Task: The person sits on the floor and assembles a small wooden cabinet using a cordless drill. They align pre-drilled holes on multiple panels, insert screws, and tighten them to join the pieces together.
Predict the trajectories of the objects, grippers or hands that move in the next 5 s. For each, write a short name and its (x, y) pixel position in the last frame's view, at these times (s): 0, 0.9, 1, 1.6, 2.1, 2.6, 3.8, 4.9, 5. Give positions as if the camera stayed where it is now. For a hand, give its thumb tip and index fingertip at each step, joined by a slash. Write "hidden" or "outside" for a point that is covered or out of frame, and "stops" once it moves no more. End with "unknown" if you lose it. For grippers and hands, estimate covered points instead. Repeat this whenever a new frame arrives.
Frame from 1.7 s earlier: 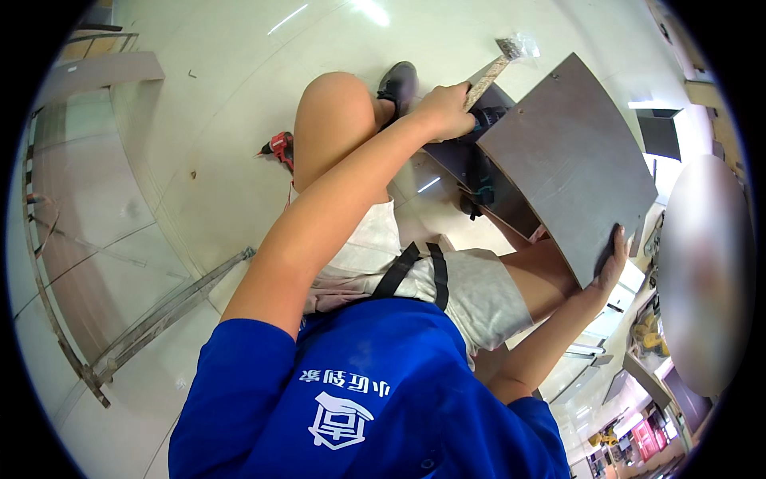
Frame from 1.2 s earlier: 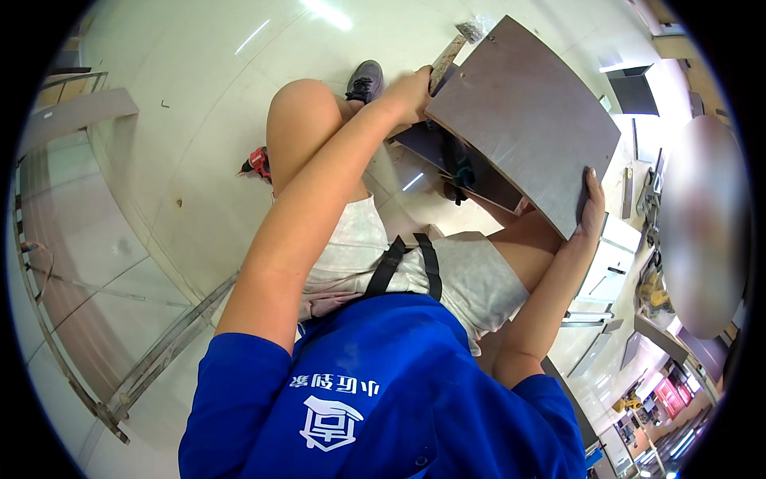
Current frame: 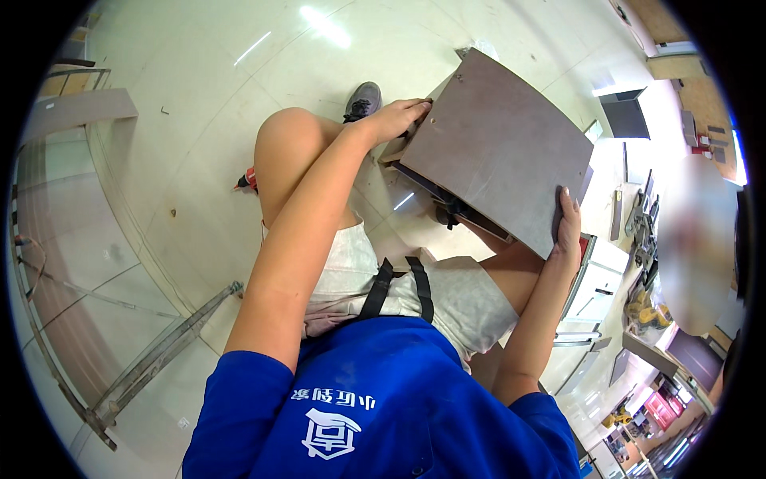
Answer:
grey-brown square panel with drilled holes: (500, 146) (498, 141) (499, 141) (494, 144) (493, 156) (484, 149) (474, 123) (496, 88) (497, 88)
brown chipboard cabinet side panel: (407, 134) (404, 140) (405, 141) (409, 121) (421, 132) (437, 140) (424, 158) hidden hidden
left hand: (430, 103)/(437, 107) (437, 96)/(440, 113) (437, 94)/(440, 114) (396, 177)/(395, 142) (421, 178)/(410, 137) (397, 136)/(405, 125) (425, 110)/(416, 119) unknown
right hand: (564, 188)/(558, 185) (561, 181)/(550, 184) (560, 180)/(548, 183) (572, 171)/(594, 162) (517, 85)/(524, 81) (516, 84)/(523, 83) (508, 92)/(517, 83) (492, 93)/(506, 81) (491, 92)/(506, 81)

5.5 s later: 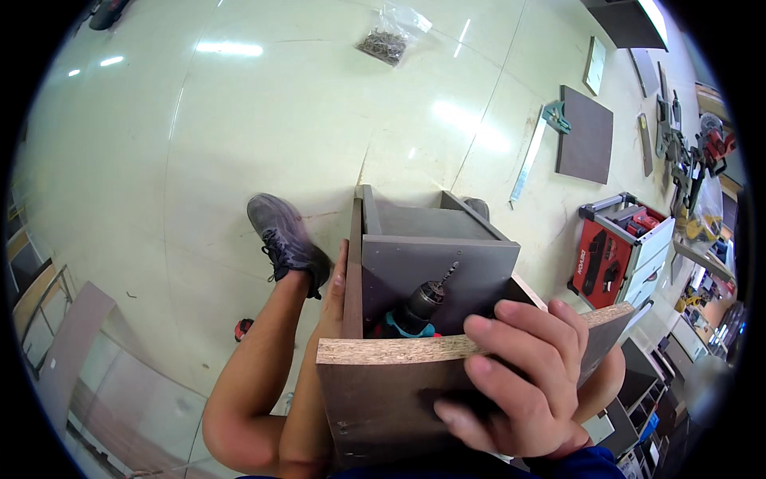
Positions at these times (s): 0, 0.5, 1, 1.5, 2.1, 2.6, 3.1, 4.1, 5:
grey-brown square panel with drilled holes: (449, 389) (445, 396) (423, 402) (414, 398) (439, 407) (450, 412) (461, 410) (457, 401) (446, 414)
brown chipboard cabinet side panel: hidden (359, 291) (366, 314) (370, 319) (403, 314) (423, 311) (424, 309) (426, 306) (405, 302)
right hand: (440, 409)/(474, 363) (444, 407)/(465, 350) (447, 405)/(480, 338) (448, 395)/(484, 332) (458, 361)/(503, 297) (445, 398)/(528, 291) (457, 402)/(541, 292) (461, 391)/(536, 292) (423, 436)/(392, 429)

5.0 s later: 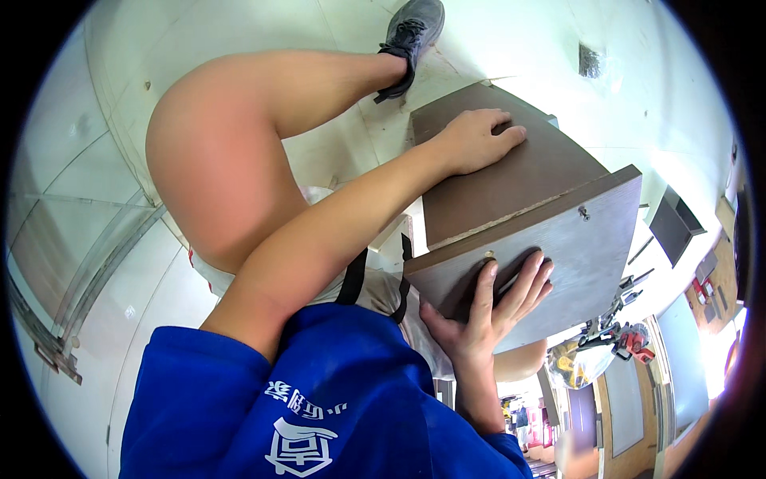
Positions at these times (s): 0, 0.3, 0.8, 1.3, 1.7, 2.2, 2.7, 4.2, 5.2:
brown chipboard cabinet side panel: (497, 174) (498, 172) (500, 175) (498, 179) (499, 178) (498, 174) (497, 176) (477, 181) (471, 168)
left hand: (522, 133)/(509, 126) (527, 134)/(506, 121) (528, 134)/(508, 119) (522, 133)/(503, 120) (523, 135)/(504, 120) (524, 135)/(505, 120) (522, 133)/(505, 116) (559, 152)/(523, 137) (555, 150)/(521, 134)
right hand: (429, 298)/(490, 256) (427, 292)/(492, 251) (418, 293)/(491, 251) (417, 296)/(481, 257) (418, 296)/(484, 257) (418, 293)/(483, 256) (416, 293)/(486, 255) (414, 290)/(475, 251) (421, 283)/(478, 245)

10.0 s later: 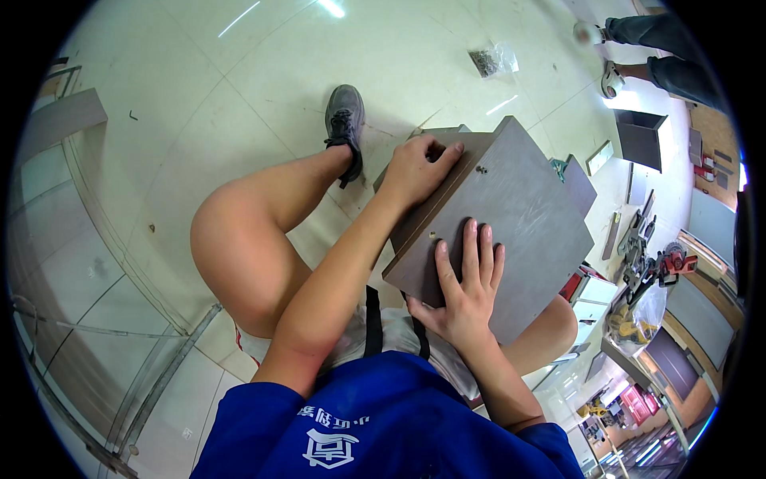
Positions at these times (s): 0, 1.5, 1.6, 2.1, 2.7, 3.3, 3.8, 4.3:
left hand: (459, 147)/(439, 157) (444, 139)/(425, 150) (443, 136)/(423, 148) (457, 137)/(436, 145) (466, 168)/(440, 157) (468, 148)/(441, 139) (465, 147)/(439, 138) (469, 164)/(441, 152)
right hand: (418, 298)/(437, 244) (410, 296)/(432, 241) (411, 293)/(433, 239) (409, 283)/(434, 230) (413, 275)/(438, 226) (413, 264)/(445, 213) (422, 310)/(431, 291) (436, 219)/(461, 200)

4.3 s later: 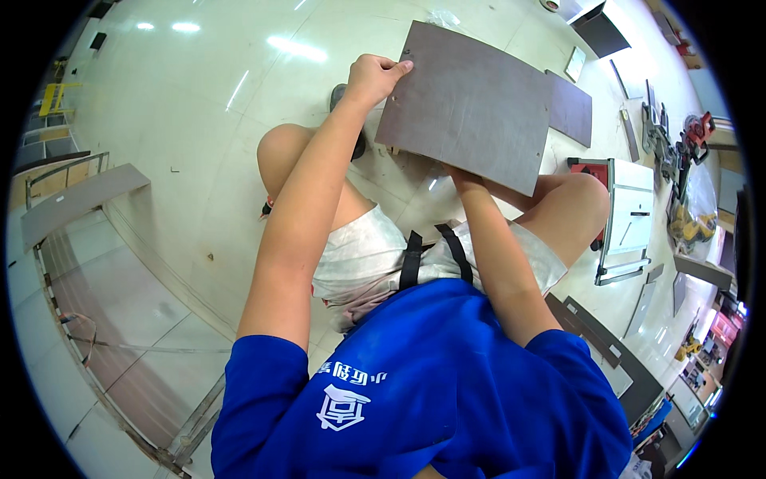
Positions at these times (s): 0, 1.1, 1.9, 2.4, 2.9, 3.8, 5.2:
teal and black cordless drill: hidden (513, 218) (472, 5) (478, 12) (473, 8) (451, 7) (440, 19)
left hand: (414, 65)/(398, 74) (416, 64)/(403, 76) (424, 68)/(416, 79) (419, 65)/(412, 77) (416, 64)/(407, 77) stops
right hand: (437, 142)/(450, 120) (491, 264)/(476, 224) (513, 25)/(470, 20) (518, 35)/(476, 25) (512, 35)/(472, 26) (489, 28)/(468, 32) (477, 30)/(466, 26)

